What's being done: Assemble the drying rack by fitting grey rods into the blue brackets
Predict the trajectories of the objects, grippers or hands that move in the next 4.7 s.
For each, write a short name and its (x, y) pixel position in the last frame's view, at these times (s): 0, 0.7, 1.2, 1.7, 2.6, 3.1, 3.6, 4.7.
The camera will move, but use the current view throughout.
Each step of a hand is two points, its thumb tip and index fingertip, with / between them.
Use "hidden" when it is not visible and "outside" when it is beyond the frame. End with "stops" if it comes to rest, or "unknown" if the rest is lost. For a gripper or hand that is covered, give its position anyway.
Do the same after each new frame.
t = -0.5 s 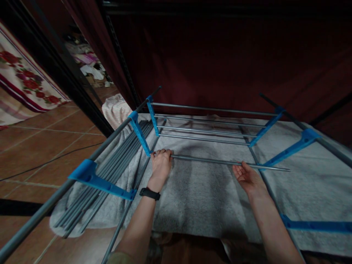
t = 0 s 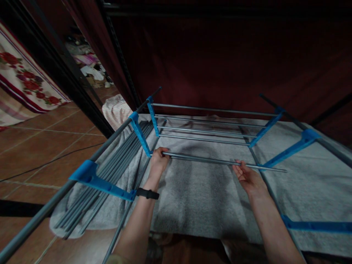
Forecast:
grey metal rod: (219, 161) (218, 162) (216, 161) (217, 161) (214, 161) (213, 161) (204, 159) (198, 157)
left hand: (168, 156)/(168, 152) (162, 151)/(161, 151) (163, 151)/(161, 150) (165, 152)/(162, 149) (167, 151)/(166, 150) (175, 154)/(174, 153) (176, 155)/(173, 153) (176, 156)/(176, 154)
right hand: (240, 166)/(243, 163) (241, 165)/(243, 164) (238, 167)/(242, 164) (240, 166)/(241, 164) (241, 164)/(243, 164) (240, 164)/(242, 163) (245, 164)/(248, 163) (253, 162)/(255, 162)

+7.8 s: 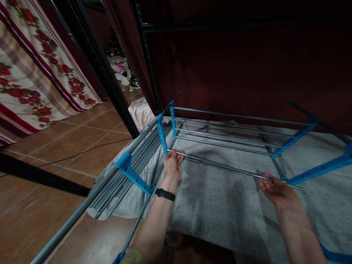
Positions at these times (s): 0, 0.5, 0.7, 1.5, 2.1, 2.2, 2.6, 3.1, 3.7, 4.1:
grey metal rod: (221, 166) (222, 165) (222, 165) (223, 164) (216, 158) (211, 155) (196, 147) (188, 143) (179, 133) (176, 121)
left hand: (175, 152)/(176, 151) (176, 151)/(176, 151) (177, 150)/(177, 151) (182, 148)/(181, 148) (198, 147)/(196, 146) (201, 148)/(199, 146) (210, 153)/(208, 150) (201, 146)/(198, 142) (206, 152)/(202, 145) (206, 155)/(204, 148)
right hand: (270, 182)/(272, 176) (266, 179)/(268, 174) (267, 179)/(269, 174) (267, 180)/(269, 173) (259, 178)/(260, 172) (256, 177)/(258, 171) (242, 173)/(244, 171) (246, 178)/(249, 176) (229, 181)/(228, 177) (220, 181)/(219, 179)

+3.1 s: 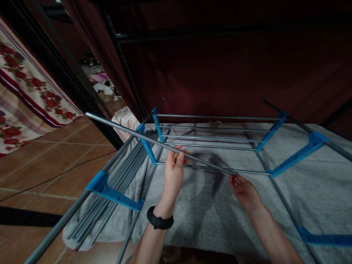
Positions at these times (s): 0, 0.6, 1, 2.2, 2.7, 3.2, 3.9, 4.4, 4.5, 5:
grey metal rod: (174, 150) (163, 141) (159, 129) (183, 104) (219, 125) (204, 156) (198, 165) stops
left hand: (185, 152)/(182, 148) (191, 157)/(186, 150) (192, 160)/(189, 153) (193, 159)/(192, 151) (185, 162)/(189, 156) (175, 168)/(180, 163) (169, 169)/(174, 164) (172, 168)/(177, 164) (171, 168)/(177, 165) (177, 167)/(182, 166)
right hand: (235, 177)/(237, 174) (218, 182)/(217, 179) (210, 184)/(208, 182) (212, 180)/(210, 177) (222, 175)/(221, 171) (234, 169)/(233, 165) (252, 163)/(253, 164) (256, 166)/(260, 165) (254, 166)/(258, 165) (258, 165)/(262, 165)

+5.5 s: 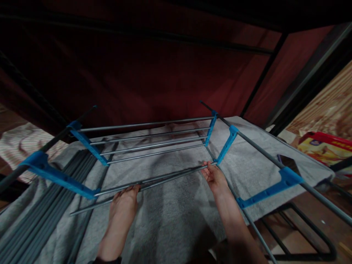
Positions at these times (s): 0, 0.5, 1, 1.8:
grey metal rod: (157, 184) (161, 184) (166, 186) (180, 180)
left hand: (130, 194)/(140, 189) (139, 195)/(148, 189) (148, 195)/(156, 188) (158, 191)/(162, 186)
right hand: (207, 163)/(210, 164) (212, 167)/(213, 166) (220, 170)/(219, 166) (219, 170)/(219, 163)

